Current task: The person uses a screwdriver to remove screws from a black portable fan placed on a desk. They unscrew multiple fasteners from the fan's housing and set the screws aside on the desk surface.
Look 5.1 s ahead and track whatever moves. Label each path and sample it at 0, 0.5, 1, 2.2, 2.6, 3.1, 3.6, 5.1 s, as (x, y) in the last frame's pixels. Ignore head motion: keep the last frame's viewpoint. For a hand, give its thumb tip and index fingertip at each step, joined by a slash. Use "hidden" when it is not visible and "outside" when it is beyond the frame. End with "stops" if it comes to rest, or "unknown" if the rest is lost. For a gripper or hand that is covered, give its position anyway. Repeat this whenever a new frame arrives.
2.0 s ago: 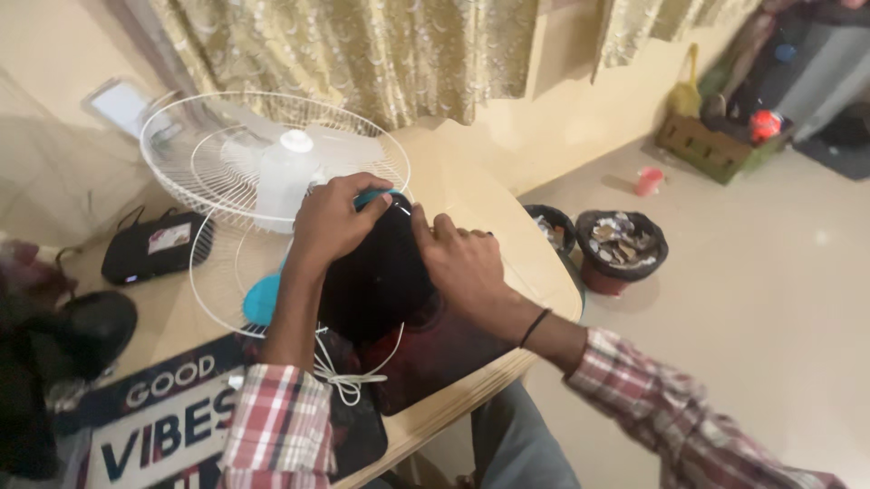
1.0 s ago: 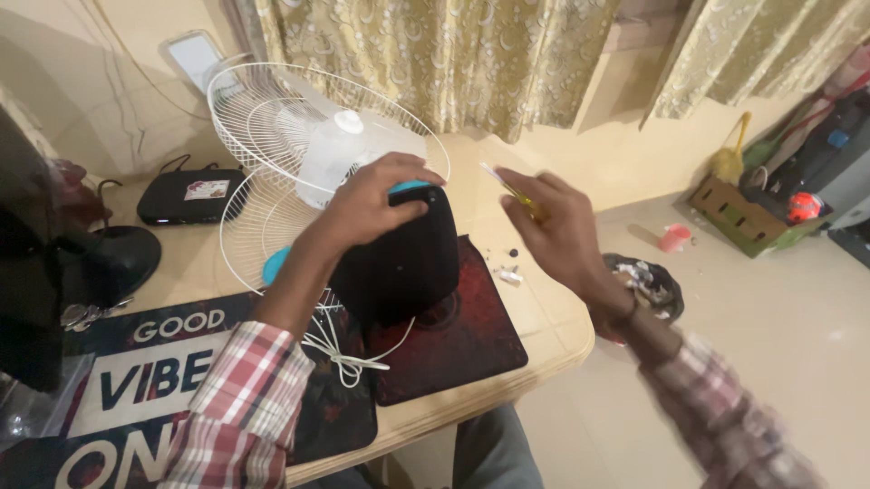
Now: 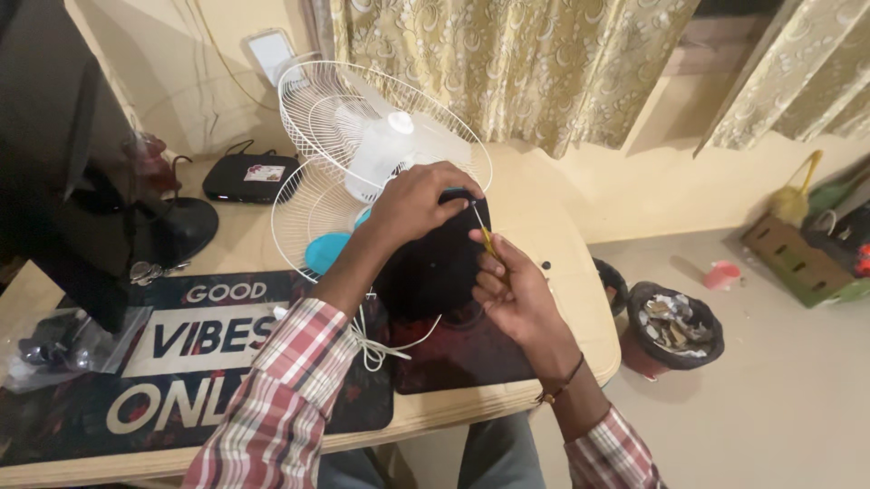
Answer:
yellow-handled screwdriver: (488, 242) (488, 233) (487, 221) (501, 260) (495, 250) (492, 248) (487, 245) (487, 233)
right hand: (497, 237)/(475, 237) (499, 232)/(477, 234) (492, 227)/(491, 223) (501, 260)/(491, 258) (498, 243)/(476, 241) (497, 241)/(476, 244) (494, 241)/(473, 242) (498, 235)/(476, 236)

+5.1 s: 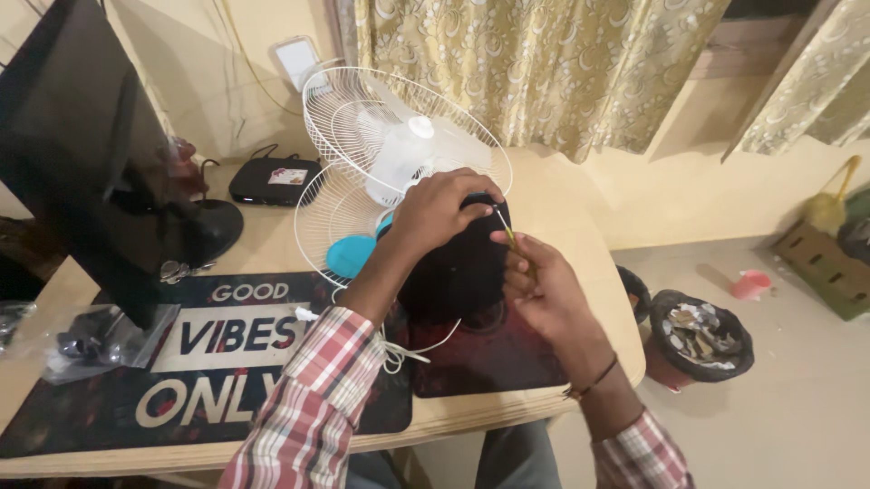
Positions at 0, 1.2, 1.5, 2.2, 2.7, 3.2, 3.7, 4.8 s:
yellow-handled screwdriver: (510, 236) (517, 215) (554, 211) (524, 246) (512, 238) stops
left hand: (492, 212)/(497, 199) (466, 202)/(488, 169) (481, 214)/(502, 180) (493, 208)/(499, 185) stops
right hand: (521, 239)/(498, 239) (544, 223)/(527, 199) (568, 233)/(558, 205) (538, 249)/(514, 243) (524, 241)/(503, 236) (526, 239)/(505, 234) (525, 240)/(504, 235) (528, 232)/(506, 228)

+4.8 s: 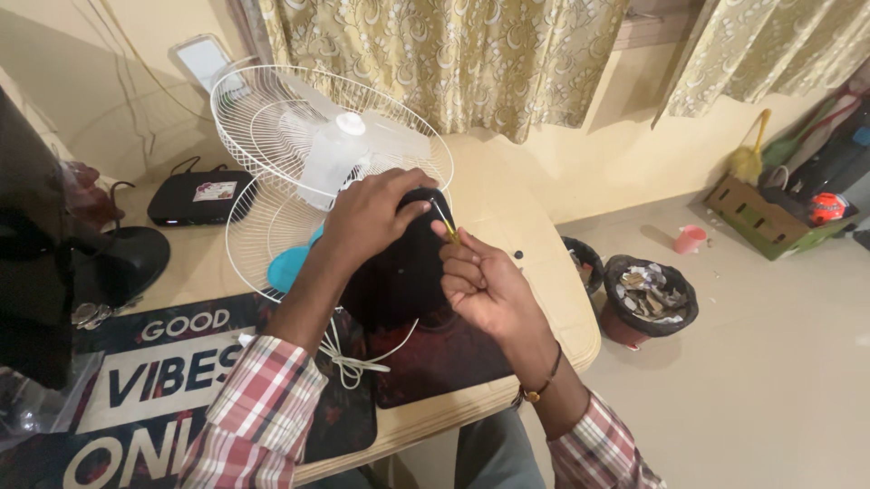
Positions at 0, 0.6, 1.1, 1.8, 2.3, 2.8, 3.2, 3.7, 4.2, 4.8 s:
yellow-handled screwdriver: (451, 232) (455, 218) (482, 216) (526, 211) (458, 246) (452, 240) (456, 244) (456, 210) (454, 210) (454, 219)
right hand: (465, 230)/(440, 229) (457, 219)/(450, 222) (489, 222)/(449, 192) (517, 213)/(515, 190) (461, 232)/(443, 229) (452, 233)/(436, 228) (451, 234)/(440, 228) (467, 231)/(459, 197) (485, 232)/(481, 217) (462, 223)/(463, 220)

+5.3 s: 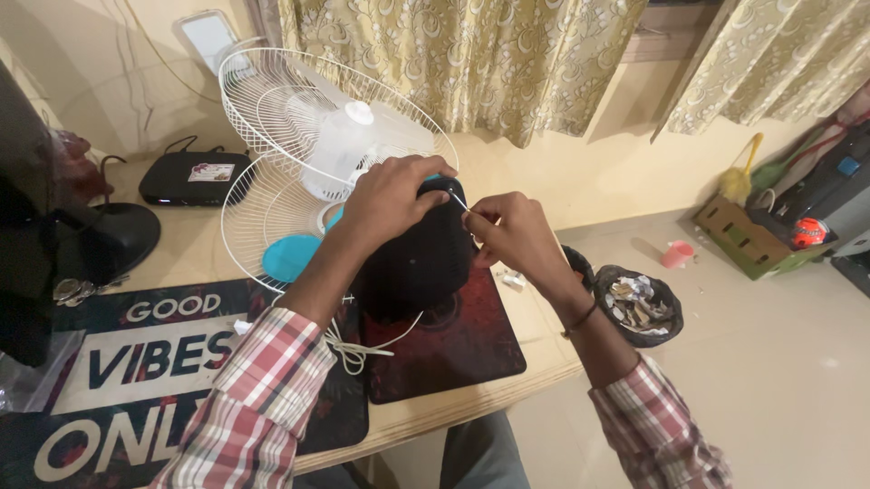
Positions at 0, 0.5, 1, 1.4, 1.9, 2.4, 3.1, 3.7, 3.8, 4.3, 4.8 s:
yellow-handled screwdriver: (470, 213) (474, 206) (472, 212) (473, 202) (478, 212) (492, 258) (477, 233) (472, 225) (470, 223) (483, 208) (502, 218)
right hand: (471, 220)/(473, 232) (473, 212)/(483, 219) (476, 215)/(476, 219) (483, 203)/(484, 203) (465, 214)/(481, 204) (482, 249)/(469, 238) (488, 238)/(464, 227) (477, 228)/(458, 220) (475, 232)/(457, 223) (484, 220)/(475, 192) (476, 215)/(482, 207)

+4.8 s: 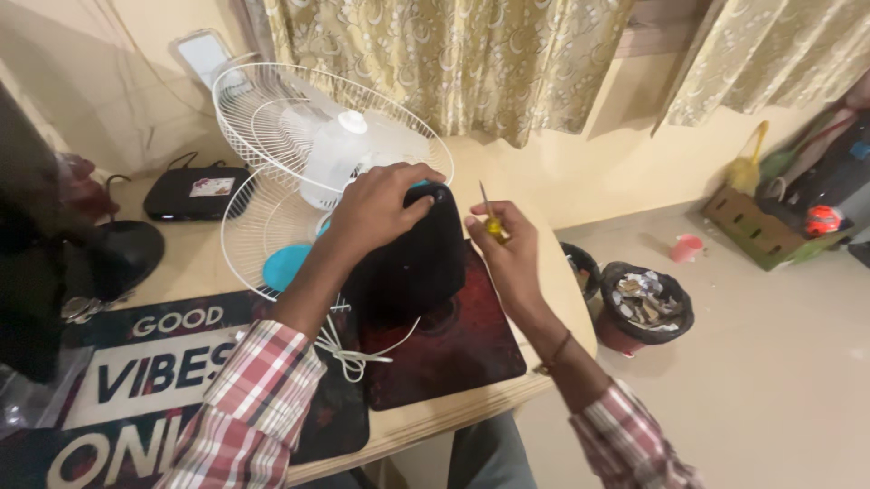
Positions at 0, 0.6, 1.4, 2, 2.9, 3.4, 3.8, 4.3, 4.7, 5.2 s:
yellow-handled screwdriver: (492, 221) (440, 216) (439, 211) (547, 235) (544, 296) (509, 308) stops
table fan with black and teal base: (397, 249) (400, 251) (400, 253) (394, 248) (378, 238) stops
small black rubber foot: hidden hidden hidden (516, 240) (512, 297) (489, 309) (489, 299) (498, 281) (502, 286) (488, 298)
small metal screw: hidden hidden hidden hidden hidden hidden hidden (510, 282) (511, 287) (547, 289)
left hand: (430, 203)/(438, 180) (412, 214)/(440, 182) (415, 222)/(436, 188) (420, 214)/(430, 181) (522, 299)/(522, 280) (497, 314)/(496, 296) (497, 302)/(495, 284) (505, 285)/(505, 266) (506, 285)/(509, 269) (501, 287)/(497, 274)
right hand: (466, 220)/(472, 211) (440, 217)/(445, 197) (457, 216)/(443, 200) (523, 243)/(524, 238) (537, 295)/(522, 295) (516, 320)/(511, 306) (516, 304)/(514, 285) (518, 286)/(513, 277) (515, 288)/(514, 278) (555, 279)/(552, 276)

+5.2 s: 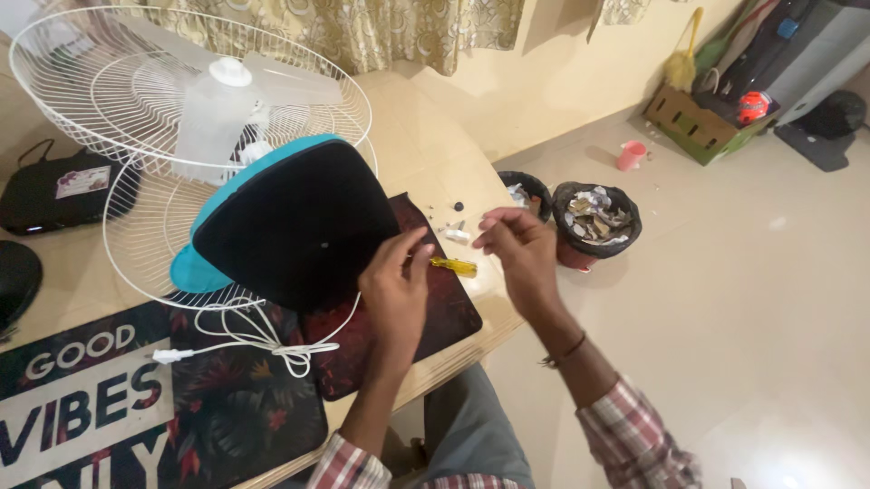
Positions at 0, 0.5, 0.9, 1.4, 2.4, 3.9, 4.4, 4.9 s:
yellow-handled screwdriver: (449, 264) (449, 264) (449, 264) (449, 264) (449, 264) (418, 273) (416, 262) (153, 60)
small black rubber foot: (427, 249) (416, 263) (420, 261) (461, 259) (449, 204) stops
small metal screw: (481, 234) (448, 204) hidden hidden hidden hidden hidden hidden
left hand: (428, 244)/(421, 230) (421, 270)/(414, 255) (426, 270)/(417, 255) (458, 267)/(452, 250) (431, 279)/(427, 259) (268, 364)/(260, 340) (276, 342)/(219, 329) (267, 298)/(226, 290)
right hand: (488, 222)/(485, 218) (450, 205)/(448, 200) (447, 214)/(436, 189) (484, 264)/(473, 249) (465, 193)/(456, 181) (428, 291)/(426, 267) (425, 272)/(426, 257) (137, 117)/(171, 75)

